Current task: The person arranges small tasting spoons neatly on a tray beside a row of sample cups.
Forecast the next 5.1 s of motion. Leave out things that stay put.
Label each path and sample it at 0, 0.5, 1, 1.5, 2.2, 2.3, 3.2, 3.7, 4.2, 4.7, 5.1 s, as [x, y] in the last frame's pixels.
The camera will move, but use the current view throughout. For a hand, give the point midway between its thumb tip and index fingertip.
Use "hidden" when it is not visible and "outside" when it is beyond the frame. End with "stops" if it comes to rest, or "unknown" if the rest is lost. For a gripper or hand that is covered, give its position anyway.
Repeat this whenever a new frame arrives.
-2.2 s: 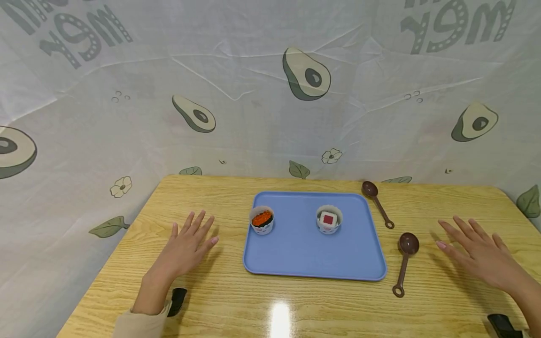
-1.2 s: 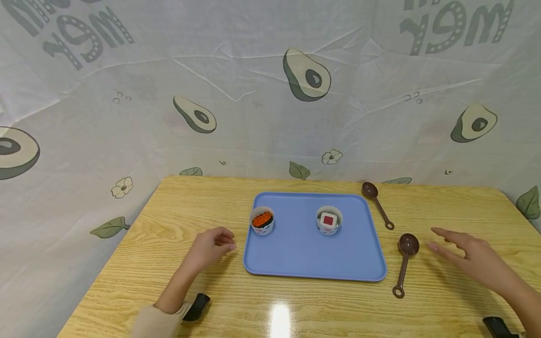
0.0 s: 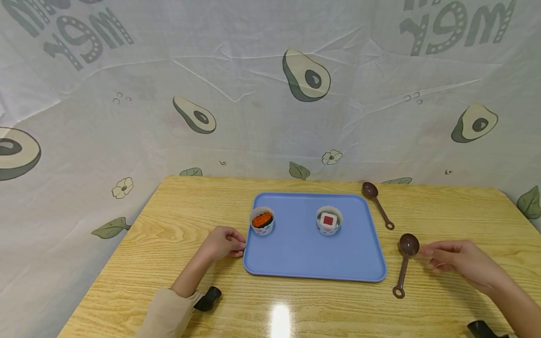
brown plastic spoon: [405, 264] [405, 264] [405, 264] [404, 264] [404, 259] [404, 256] [387, 230] [365, 219] [346, 216] [329, 215] [317, 216]
right hand: [415, 251] [411, 257] [405, 258] [404, 259] [403, 252] [404, 249] [383, 225] [361, 213] [342, 209] [326, 206] [313, 207]

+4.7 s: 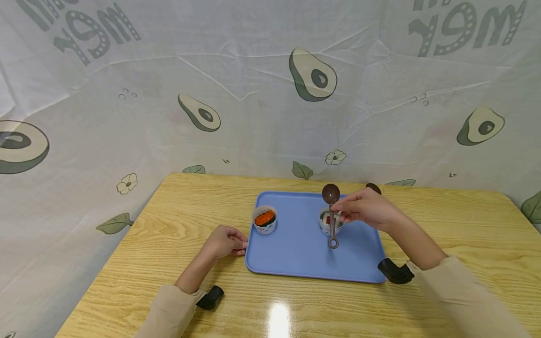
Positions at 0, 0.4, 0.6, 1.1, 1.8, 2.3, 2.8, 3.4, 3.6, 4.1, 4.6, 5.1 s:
brown plastic spoon: [332, 215] [320, 216] [315, 216] [301, 222] [293, 234] stops
right hand: [329, 206] [316, 207] [311, 207] [295, 215] [289, 226] [287, 230] [287, 230] [292, 230] [294, 227] [311, 214] [328, 203] [355, 194]

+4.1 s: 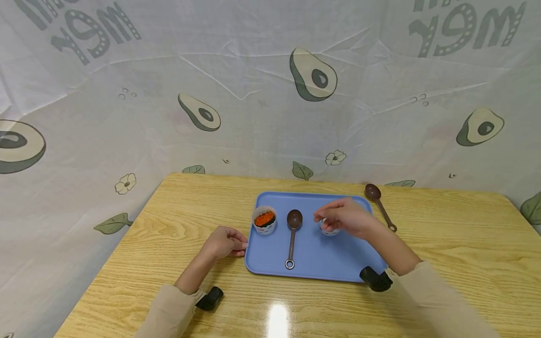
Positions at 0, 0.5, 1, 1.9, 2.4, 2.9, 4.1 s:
right hand: [311, 214] [328, 203] [355, 194] [387, 194] [387, 200] [382, 204] [376, 207]

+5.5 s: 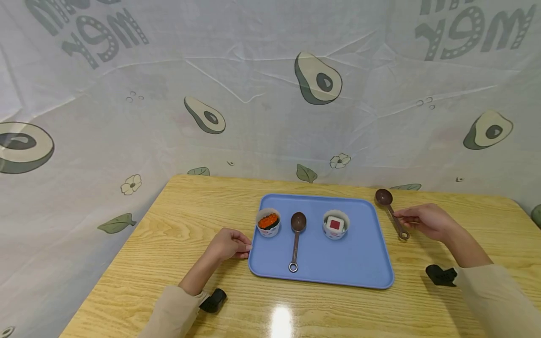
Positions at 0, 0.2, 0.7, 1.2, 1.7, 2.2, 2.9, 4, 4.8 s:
brown plastic spoon: [392, 213] [393, 213] [392, 213] [386, 214] [377, 221] [370, 231] [366, 242] stops
right hand: [389, 212] [391, 212] [390, 212] [384, 214] [373, 222] [366, 230] [361, 241] [358, 246] unknown

